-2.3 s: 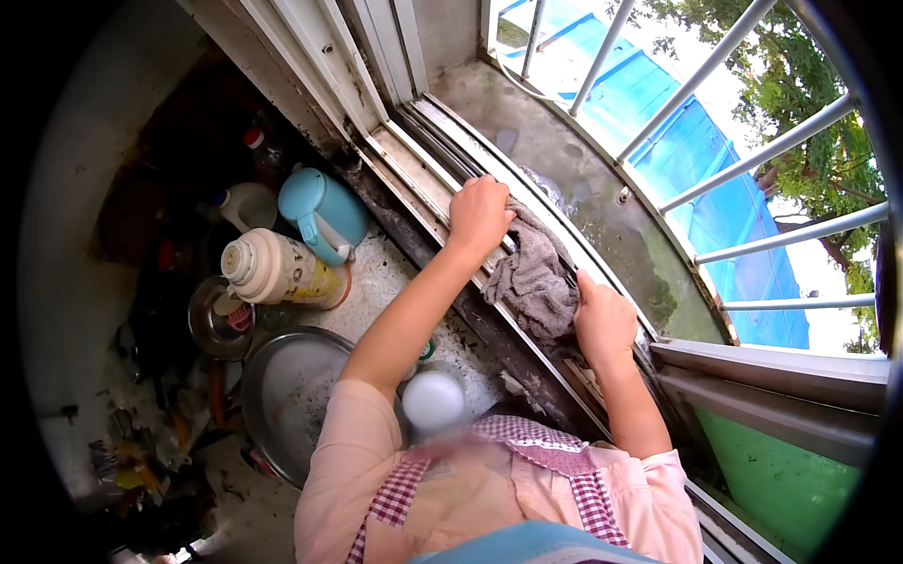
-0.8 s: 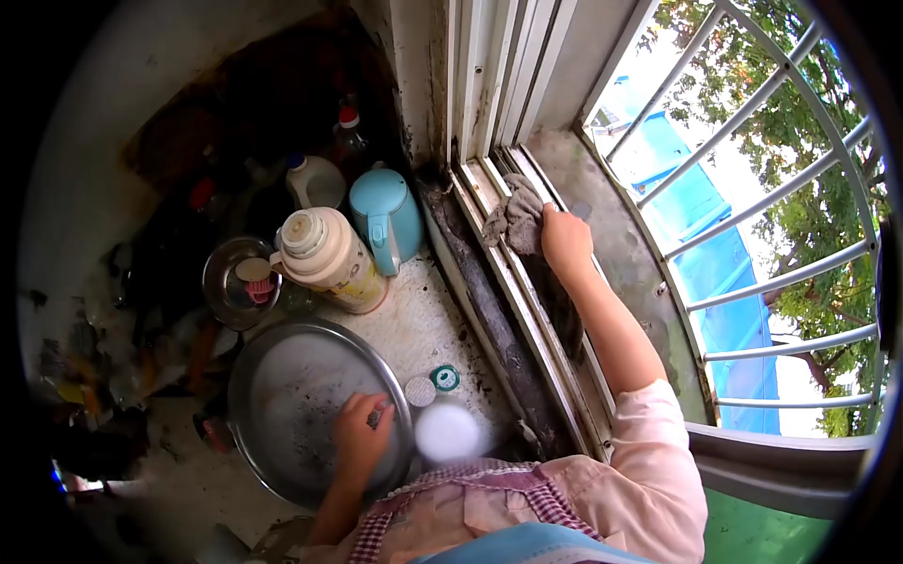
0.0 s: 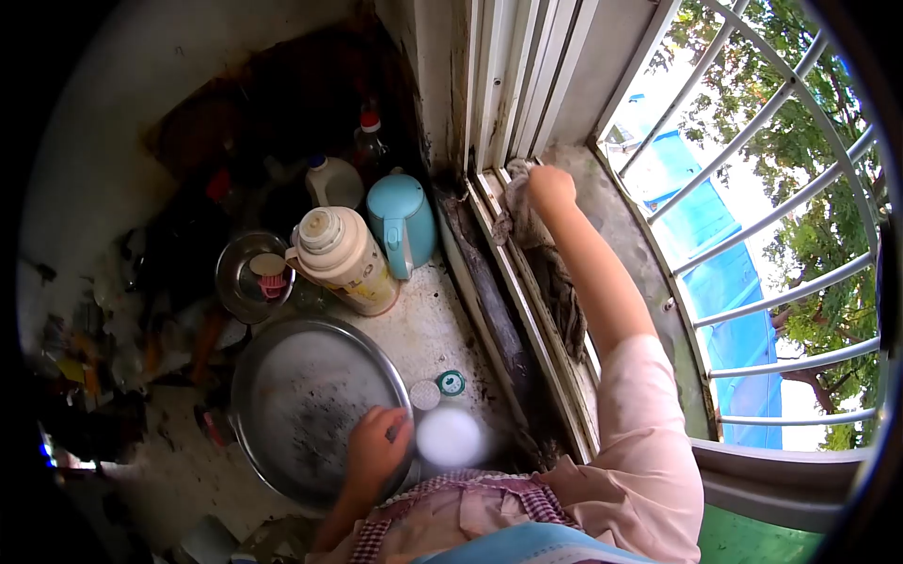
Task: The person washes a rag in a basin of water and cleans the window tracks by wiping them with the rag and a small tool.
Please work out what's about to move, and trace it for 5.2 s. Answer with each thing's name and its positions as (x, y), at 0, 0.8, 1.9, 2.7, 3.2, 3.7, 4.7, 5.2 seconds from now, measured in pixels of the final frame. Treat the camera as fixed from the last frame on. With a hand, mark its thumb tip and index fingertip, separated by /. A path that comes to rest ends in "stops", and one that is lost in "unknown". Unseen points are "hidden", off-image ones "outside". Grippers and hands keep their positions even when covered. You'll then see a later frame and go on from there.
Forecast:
gray-brown rag: (528, 226) (565, 283) (569, 253) (610, 330) (559, 253) (546, 234) stops
small dark scraper tool: hidden hidden (660, 442) (641, 418) (637, 402) (618, 358) (586, 282) (645, 389)
steel wool scourer: (395, 429) (535, 314) hidden hidden (532, 267) (520, 259) (522, 262) (527, 262)
left hand: (408, 425)/(403, 415) (548, 311)/(547, 294) (585, 294)/(574, 274) (610, 327)/(610, 323) (542, 224)/(536, 216) (510, 215)/(502, 208) stops
right hand: (538, 185)/(538, 187) (608, 328)/(608, 326) (660, 462)/(664, 448) (643, 443)/(639, 442) (644, 418)/(638, 419) (627, 377)/(624, 375) (598, 293)/(594, 299) (642, 409)/(629, 422)

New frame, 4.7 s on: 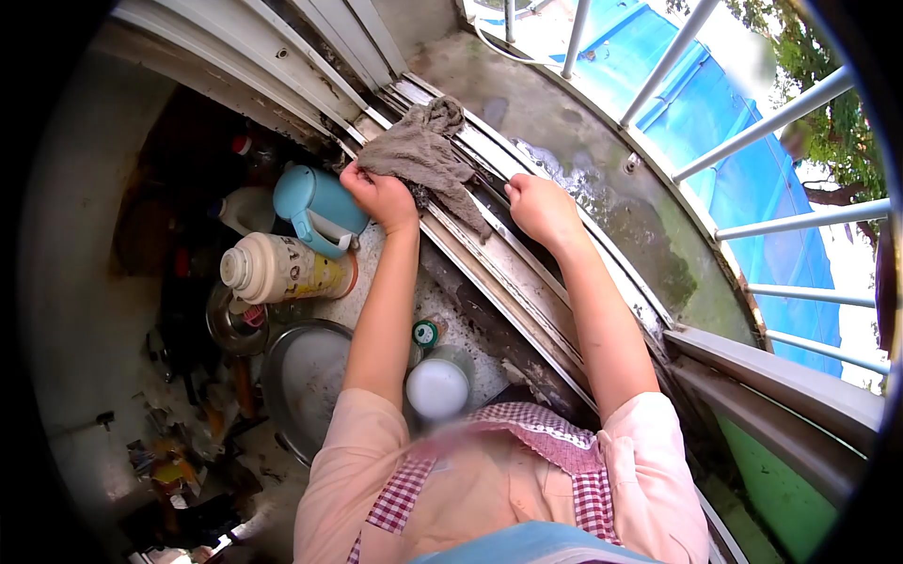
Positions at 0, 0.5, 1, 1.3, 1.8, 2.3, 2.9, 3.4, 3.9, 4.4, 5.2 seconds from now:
gray-brown rag: (423, 155) (427, 156) (422, 143) (426, 146) (351, 168) (409, 168) (402, 161) (410, 188) (376, 284) (365, 310) (425, 345)
small dark scraper tool: (494, 183) (601, 298) (595, 553) (616, 506) (598, 293) (536, 227) (451, 150) (414, 118) (385, 94) (384, 93) (611, 485)
steel wool scourer: (416, 195) (422, 191) (388, 191) (366, 191) (326, 193) (426, 212) (422, 208) (399, 231) (365, 339) (361, 360) (399, 384)
left hand: (366, 161)/(363, 161) (371, 156)/(365, 156) (366, 151)/(361, 151) (370, 151)/(367, 152) (271, 181)/(269, 174) (385, 172)/(377, 169) (387, 165)/(368, 157) (386, 185)/(375, 180) (351, 297)/(349, 277) (346, 328)/(341, 311) (371, 344)/(382, 328)
right hand: (512, 191)/(515, 197) (604, 325)/(593, 343) (596, 554)/(594, 554) (607, 521)/(599, 526) (615, 328)/(606, 300) (560, 253)/(548, 234) (468, 160)/(476, 169) (428, 123)/(431, 129) (395, 99)/(396, 101) (396, 94)/(392, 88) (603, 497)/(608, 489)

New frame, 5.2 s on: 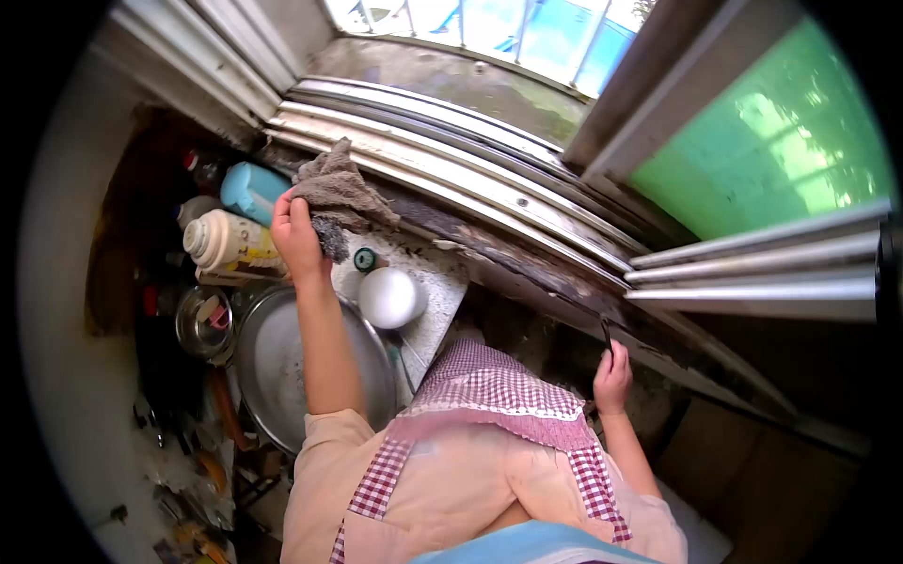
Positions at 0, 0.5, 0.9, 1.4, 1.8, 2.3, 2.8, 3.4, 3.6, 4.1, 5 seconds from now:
gray-brown rag: (340, 188) (400, 158) (391, 149) (391, 145) (391, 142) (387, 140) (388, 140) (387, 138) (385, 138) (399, 142) (403, 155)
small dark scraper tool: (607, 336) (595, 252) (596, 200) (577, 182) (571, 179) (549, 165) (518, 153) (458, 131) (439, 126) (575, 257) (626, 397)
steel wool scourer: (329, 237) (400, 194) hidden hidden hidden hidden hidden hidden hidden hidden hidden
left hand: (299, 195)/(305, 181) (386, 143)/(373, 137) (392, 144)/(379, 135) (393, 144)/(379, 135) (392, 144)/(379, 135) (393, 142)/(378, 133) (392, 141)/(379, 132) (394, 140)/(378, 132) stops
right hand: (607, 353)/(608, 343) (613, 279)/(613, 272) (608, 208)/(610, 214) (597, 190)/(597, 194) (586, 185)/(590, 191) (563, 172)/(569, 177) (534, 153)/(536, 158) (469, 130)/(475, 135) (451, 124)/(460, 131) (587, 273)/(580, 282) (634, 411)/(615, 428)

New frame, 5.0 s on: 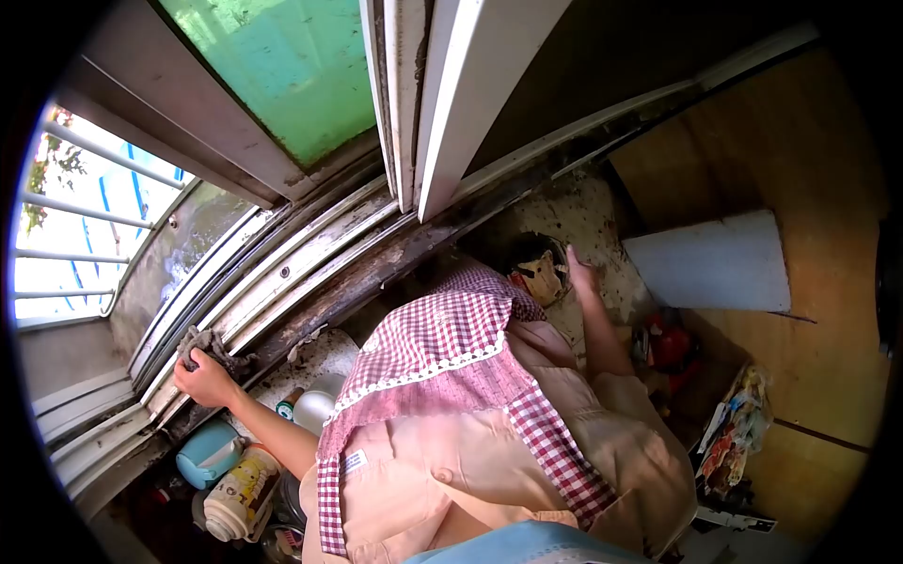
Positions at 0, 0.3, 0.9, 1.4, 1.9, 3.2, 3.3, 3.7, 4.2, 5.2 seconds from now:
gray-brown rag: (206, 351) (199, 347) (198, 352) (192, 354) (187, 358) (194, 354) (194, 354) (187, 372) (225, 322) (270, 294)
small dark scraper tool: (545, 250) (576, 248) (460, 231) (278, 217) (229, 257) (519, 224) (499, 229) (420, 248) (353, 256) (418, 235)
left hand: (190, 351)/(183, 359) (189, 353)/(181, 359) (189, 354)/(181, 361) (187, 356)/(179, 362) (187, 357)/(178, 363) (187, 354)/(179, 361) (187, 353)/(179, 360) (166, 389)/(161, 377) (238, 325)/(223, 325) (333, 243)/(334, 234)
right hand: (566, 248)/(571, 274) (572, 255)/(579, 258) (374, 269)/(368, 260) (295, 209)/(299, 210) (238, 242)/(244, 240) (536, 239)/(539, 248) (587, 241)/(591, 242) (442, 251)/(443, 245) (383, 258)/(370, 251) (439, 241)/(430, 238)

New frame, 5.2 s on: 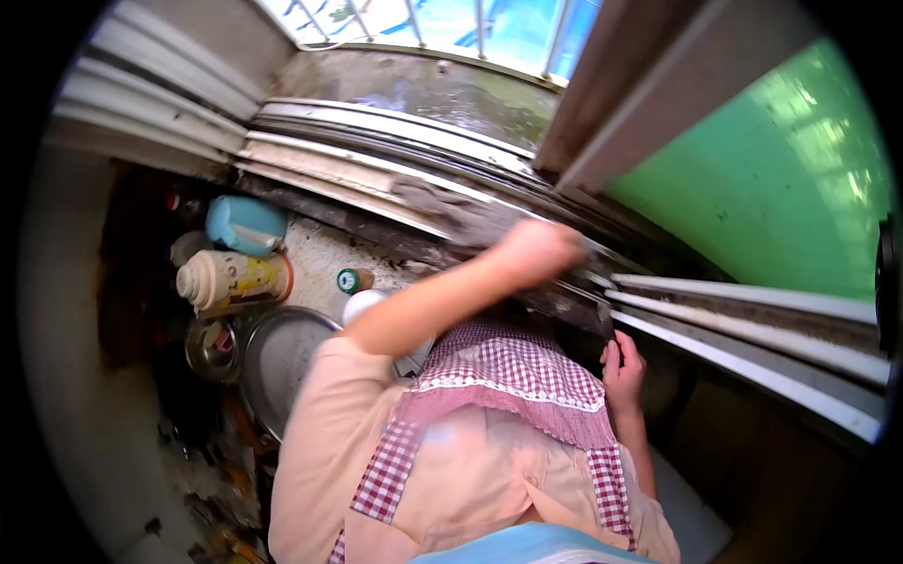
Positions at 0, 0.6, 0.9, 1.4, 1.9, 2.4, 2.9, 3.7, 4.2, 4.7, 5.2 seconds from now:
gray-brown rag: (473, 221) (325, 172) (398, 192) (473, 178) (385, 155) (308, 128) (315, 131) (327, 135) (428, 157) (374, 140) (512, 182)
small dark scraper tool: (605, 323) (608, 318) (583, 287) (558, 239) (565, 239) (520, 216) (557, 237) hidden hidden hidden hidden
steel wool scourer: hidden hidden hidden hidden hidden hidden hidden (371, 297) (375, 269) (352, 268) (346, 257)
left hand: (557, 256)/(563, 251) (327, 164)/(329, 161) (457, 202)/(454, 196) (497, 153)/(506, 138) (341, 136)/(339, 128) (373, 142)/(357, 144) (387, 149)/(371, 156) (374, 282)/(377, 270) (376, 256)/(382, 245) (352, 245)/(357, 237) (338, 234)/(344, 226)
right hand: (611, 343)/(609, 334) (614, 338)/(612, 327) (588, 312)/(585, 301) (571, 268)/(570, 252) (579, 263)/(576, 247) (545, 245)/(536, 222) (572, 266)/(567, 239) (394, 155)/(401, 155) (540, 202)/(543, 200) (438, 164)/(437, 162) (618, 245)/(620, 243)

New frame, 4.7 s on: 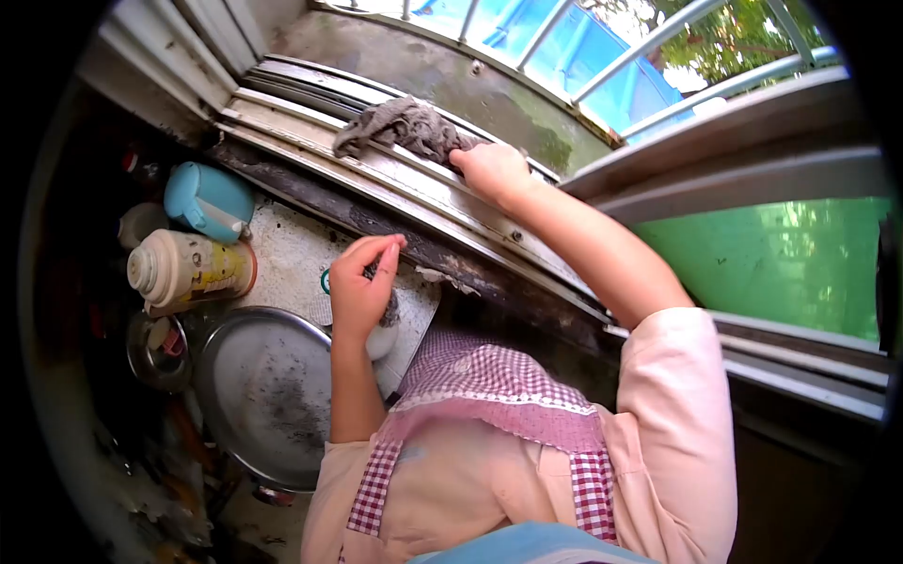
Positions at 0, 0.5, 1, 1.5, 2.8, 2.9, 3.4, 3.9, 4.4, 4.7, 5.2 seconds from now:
gray-brown rag: (405, 130) (521, 198) (492, 169) (261, 77) (371, 119) (360, 118) (255, 82) (298, 90) (381, 121) (310, 91) (315, 86)
steel wool scourer: (371, 271) (366, 257) (332, 272) (327, 207) stops
left hand: (393, 247)/(397, 239) (381, 232)/(387, 225) (324, 243)/(327, 236) (312, 153)/(274, 162) stops
right hand: (473, 170)/(468, 167) (618, 271)/(617, 268) (535, 215)/(538, 211) (290, 96)/(298, 96) (406, 145)/(413, 145) (385, 135)/(393, 136) (278, 91)/(284, 92) (365, 87)/(377, 77) (448, 137)/(422, 118) (330, 80)/(327, 81) (371, 90)/(352, 77)

